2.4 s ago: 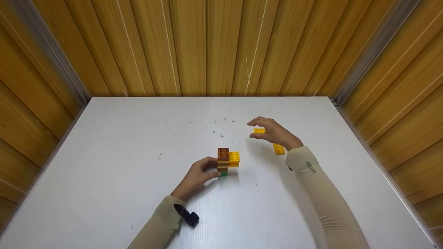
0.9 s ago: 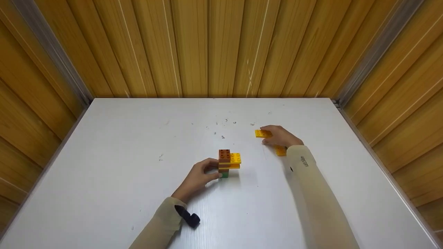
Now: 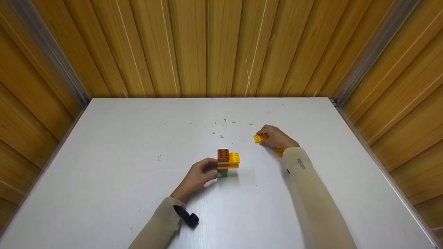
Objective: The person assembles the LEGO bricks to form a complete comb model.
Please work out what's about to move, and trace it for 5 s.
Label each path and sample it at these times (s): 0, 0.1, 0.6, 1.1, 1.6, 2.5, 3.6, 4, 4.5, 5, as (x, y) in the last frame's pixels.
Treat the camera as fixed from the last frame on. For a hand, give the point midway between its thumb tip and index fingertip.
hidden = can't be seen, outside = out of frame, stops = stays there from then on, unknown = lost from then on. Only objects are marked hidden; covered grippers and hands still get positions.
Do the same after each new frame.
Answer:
yellow flat LEGO plate: (261, 138) (261, 138) (258, 138) (254, 139) (250, 140) (241, 138) (232, 144) (228, 149) stops
right hand: (261, 141) (261, 141) (258, 141) (254, 142) (250, 144) (240, 144) (232, 149) (228, 153) stops

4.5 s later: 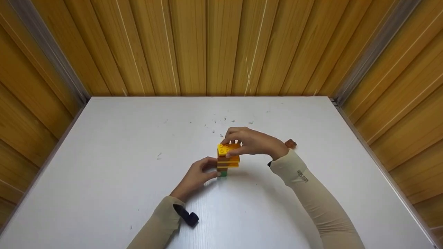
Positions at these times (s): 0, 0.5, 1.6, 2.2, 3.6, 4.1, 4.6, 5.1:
right hand: (229, 154) (228, 156) (229, 156) (228, 157) (227, 155) (238, 145) (251, 141) (267, 138)

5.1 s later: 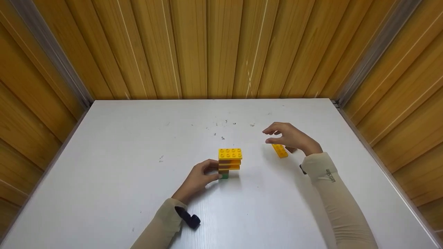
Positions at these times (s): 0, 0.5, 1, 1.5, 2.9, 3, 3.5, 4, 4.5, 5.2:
brown LEGO brick: (291, 149) (291, 149) (291, 149) (291, 147) (288, 144) (287, 144) (282, 142) (273, 140) (263, 140) (253, 139)
right hand: (268, 140) (282, 140) (292, 144) (292, 148) (290, 145) (289, 145) (284, 143) (276, 142) (265, 143) (255, 144)

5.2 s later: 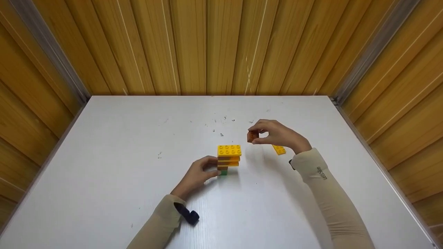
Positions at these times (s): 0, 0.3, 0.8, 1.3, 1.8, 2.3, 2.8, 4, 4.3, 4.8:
brown LEGO brick: (253, 136) (248, 137) (241, 138) (234, 140) (228, 144) (224, 146) stops
right hand: (254, 141) (249, 143) (243, 142) (236, 145) (230, 148) (226, 150) stops

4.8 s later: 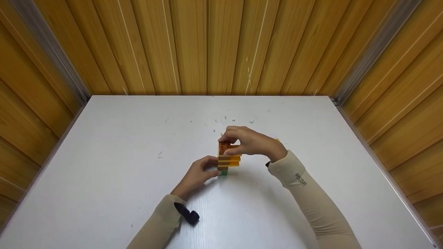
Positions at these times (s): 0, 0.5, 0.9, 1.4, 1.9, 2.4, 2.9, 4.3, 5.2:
yellow flat LEGO plate: (279, 150) (279, 150) (279, 150) (279, 150) (279, 150) (279, 150) (279, 150) (274, 146) (270, 145)
right hand: (227, 152) (226, 152) (226, 151) (237, 142) (253, 138) (265, 139) (274, 143) (279, 148) (273, 148)

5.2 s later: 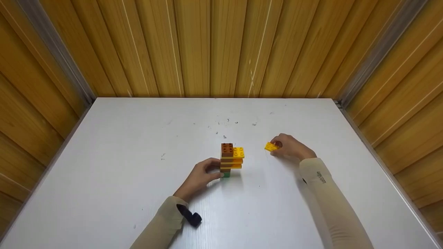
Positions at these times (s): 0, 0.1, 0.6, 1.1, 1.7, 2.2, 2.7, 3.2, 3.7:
yellow flat LEGO plate: (273, 147) (273, 147) (270, 149) (268, 148) (264, 144) (259, 143) (253, 141) (249, 137) (245, 136)
right hand: (276, 151) (275, 151) (272, 151) (270, 150) (266, 147) (261, 147) (254, 145) (250, 142) (246, 141)

